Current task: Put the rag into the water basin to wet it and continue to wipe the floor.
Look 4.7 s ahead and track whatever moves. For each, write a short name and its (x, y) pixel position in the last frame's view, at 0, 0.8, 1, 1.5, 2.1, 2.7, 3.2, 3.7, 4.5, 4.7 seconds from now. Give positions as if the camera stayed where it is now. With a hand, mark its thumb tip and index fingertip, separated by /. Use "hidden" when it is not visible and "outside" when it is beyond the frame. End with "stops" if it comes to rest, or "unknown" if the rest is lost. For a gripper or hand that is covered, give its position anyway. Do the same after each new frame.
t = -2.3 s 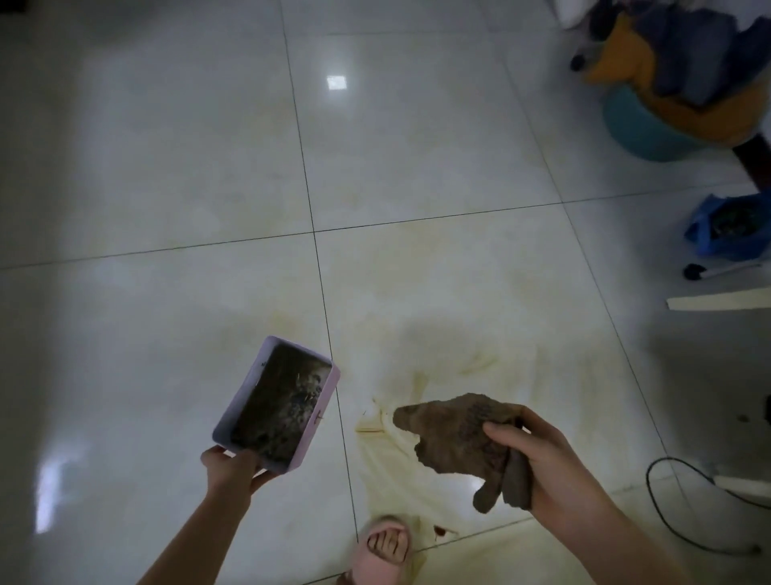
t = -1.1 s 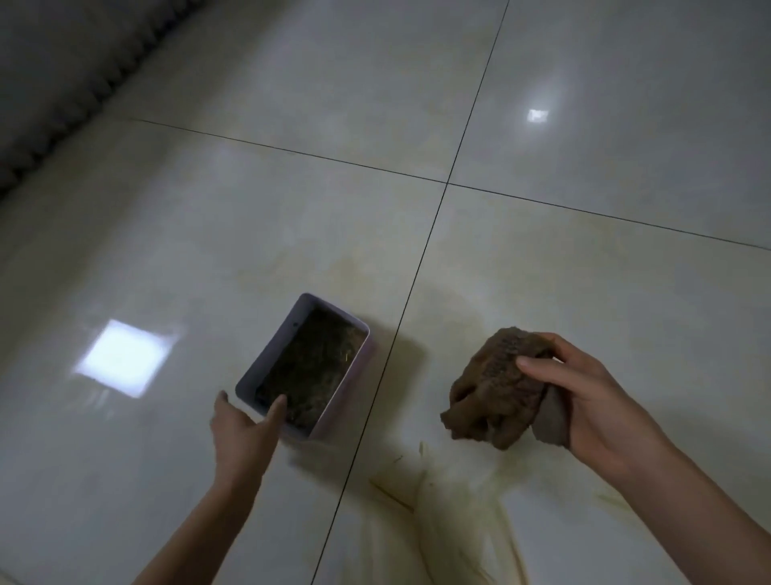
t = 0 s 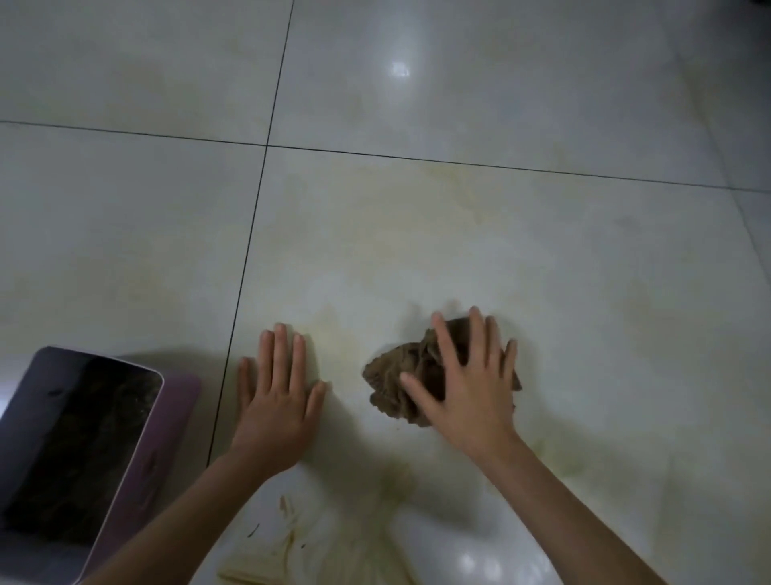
brown rag: (431, 369) (385, 340) (452, 346) (343, 456) (304, 491) (296, 416) (310, 382) (255, 568) (312, 517) (525, 390)
left hand: (317, 381)/(293, 333) (309, 374)/(292, 335) (309, 376)/(287, 331) (308, 368)/(289, 330) (220, 514)/(206, 473) (192, 539)/(189, 480) (190, 539)/(185, 483) (180, 535)/(178, 476) (202, 533)/(200, 470) (262, 514)/(258, 449)
right hand: (409, 369)/(440, 317) (350, 374)/(332, 337) (433, 361)/(420, 343) (291, 493)/(292, 440) (263, 512)/(264, 452) (281, 416)/(262, 393) (311, 381)/(284, 368) outside (302, 519)/(297, 507) (536, 410)/(535, 370)

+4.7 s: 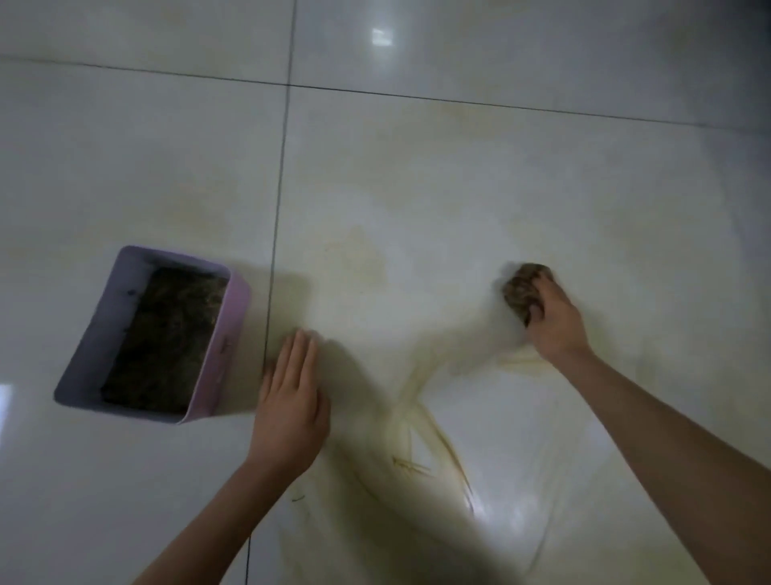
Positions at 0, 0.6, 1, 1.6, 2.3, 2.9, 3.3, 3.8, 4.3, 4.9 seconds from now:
brown rag: (526, 292) (555, 339) (434, 367) (561, 350) (597, 351) (649, 313) (710, 303) (492, 302) (490, 258) (550, 279)
left hand: (319, 382)/(309, 337) (368, 347)/(373, 303) (378, 349)/(378, 302) (507, 336)/(511, 288) (555, 330)/(549, 293) (550, 320)/(553, 291) (482, 318)/(481, 273) (437, 319)/(426, 277) (405, 324)/(403, 284) (311, 386)/(295, 342)
right hand: (536, 306)/(535, 275) (587, 364)/(576, 331) (432, 388)/(421, 346) (545, 361)/(550, 329) (588, 366)/(591, 332) (638, 322)/(655, 291) (714, 323)/(722, 298) (502, 308)/(480, 288) (496, 271)/(484, 246) (555, 305)/(551, 271)

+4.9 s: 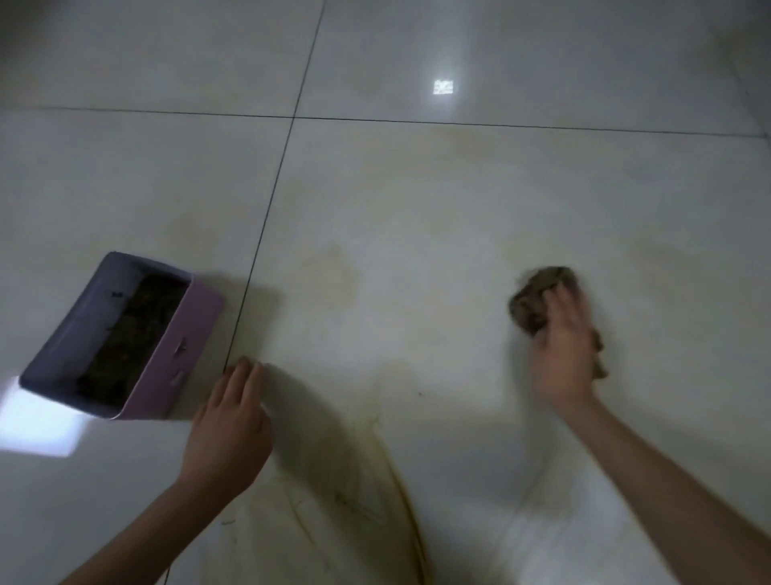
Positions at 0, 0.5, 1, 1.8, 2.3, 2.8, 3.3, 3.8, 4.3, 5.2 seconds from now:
brown rag: (548, 308) (361, 254) (261, 427) (634, 433) (531, 376) (429, 425) (411, 354) (520, 275) (710, 307) (538, 246)
left hand: (260, 400)/(253, 354) (235, 404)/(247, 354) (217, 429)/(224, 370) (493, 303)/(501, 342) (554, 311)/(562, 300) (491, 178)/(495, 265) (413, 316)/(367, 309) (288, 244)/(297, 255) (744, 286)/(743, 197) (420, 157)/(422, 158)
right hand: (553, 337)/(551, 298) (392, 263)/(371, 234) (293, 424)/(256, 405) (691, 353)/(684, 419) (638, 225)/(670, 366) (475, 264)/(535, 252) (618, 121)/(611, 139) outside outside/(749, 141) outside

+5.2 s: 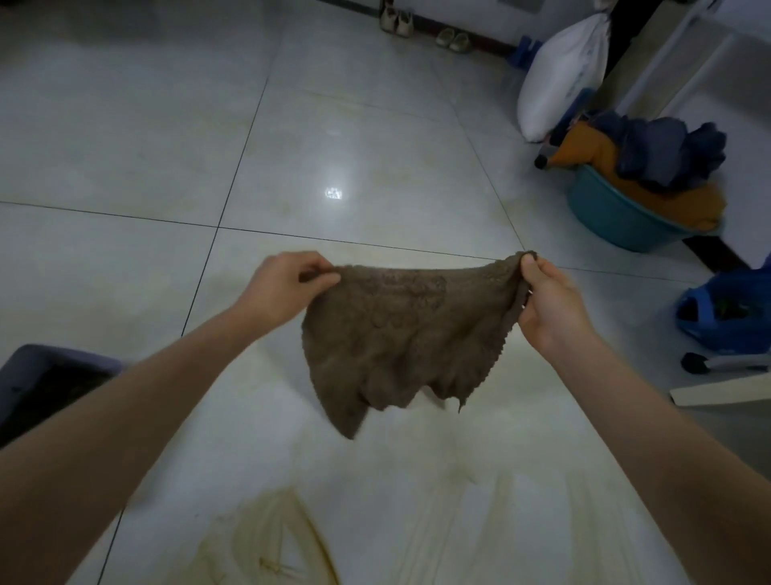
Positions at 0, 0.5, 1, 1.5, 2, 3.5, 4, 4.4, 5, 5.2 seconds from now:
brown rag: (407, 332) (365, 369) (343, 437) (347, 419) (349, 415) (309, 411) (556, 472) (627, 505) (486, 477) (590, 435)
left hand: (337, 279)/(338, 280) (275, 379)/(274, 388) (273, 458)/(274, 465) (295, 350)/(290, 353) (315, 433)/(313, 412) (210, 448)/(232, 429) (371, 422)/(388, 401) (440, 443)/(441, 409) (477, 440)/(448, 402) (480, 433)/(445, 403)
right hand: (522, 257)/(506, 257) (466, 356)/(454, 359) (432, 442)/(426, 462) (435, 387)/(432, 393) (406, 404)/(416, 402) (295, 404)/(293, 394) (574, 428)/(537, 426) (620, 485)/(616, 467) (469, 503)/(468, 460) (577, 449)/(575, 424)

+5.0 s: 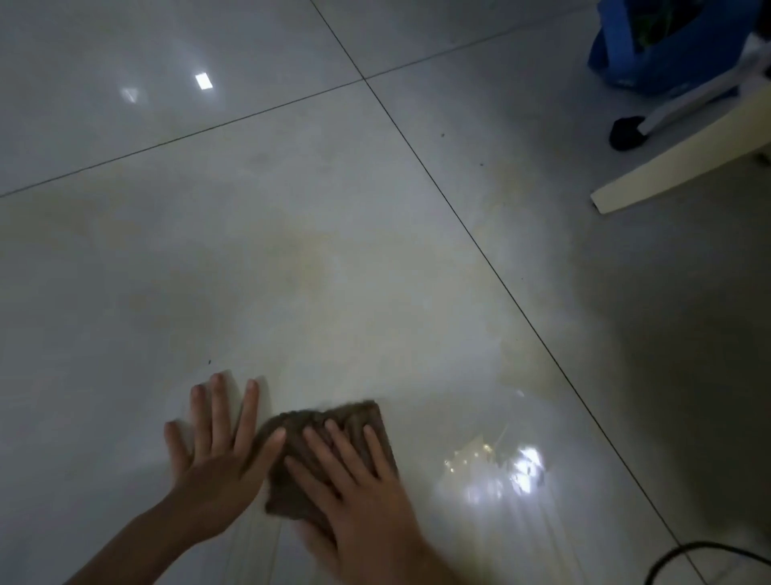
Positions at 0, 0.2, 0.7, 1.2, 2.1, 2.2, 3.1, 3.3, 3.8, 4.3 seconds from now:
brown rag: (328, 458) (472, 326) (460, 391) (280, 470) (295, 320) (211, 349) outside outside outside outside
left hand: (277, 436)/(250, 380) (272, 430)/(250, 381) (274, 432)/(251, 377) (212, 445)/(195, 388) outside outside outside outside outside outside
right hand: (302, 511)/(291, 452) (454, 355)/(454, 316) (445, 434)/(436, 386) (275, 526)/(247, 474) (263, 344)/(298, 302) (184, 383)/(218, 337) outside outside outside outside

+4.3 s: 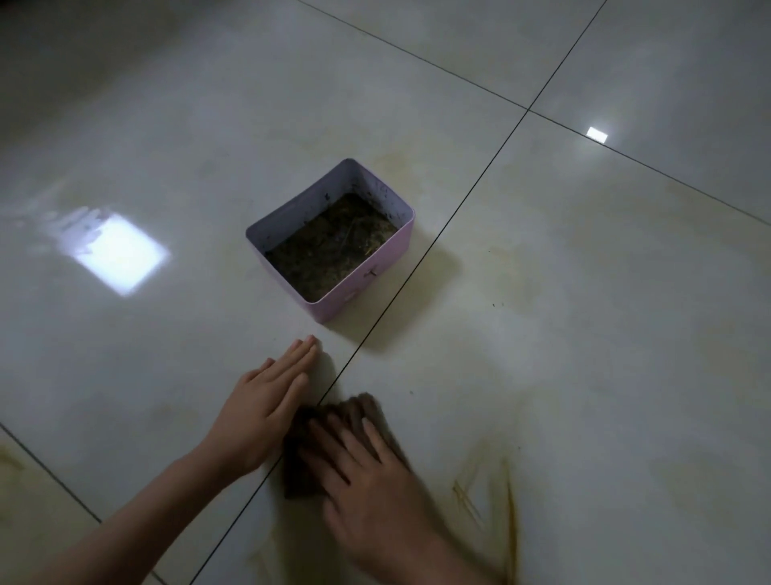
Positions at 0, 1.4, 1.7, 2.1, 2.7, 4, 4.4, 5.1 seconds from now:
brown rag: (334, 444) (349, 390) (620, 318) (378, 446) (422, 385) (527, 537) (436, 506) outside
left hand: (306, 369)/(318, 335) (243, 413)/(258, 351) (311, 397)/(337, 354) (319, 388)/(351, 340) (313, 382)/(352, 341) (400, 437)/(413, 389) (411, 448)/(422, 400) (420, 447)/(425, 387)
right hand: (316, 490)/(302, 439) (371, 420)/(348, 390) (605, 307)/(608, 282) (404, 470)/(367, 450) (435, 407)/(405, 391) (502, 556)/(521, 523) (399, 524)/(426, 477) outside/(582, 564)

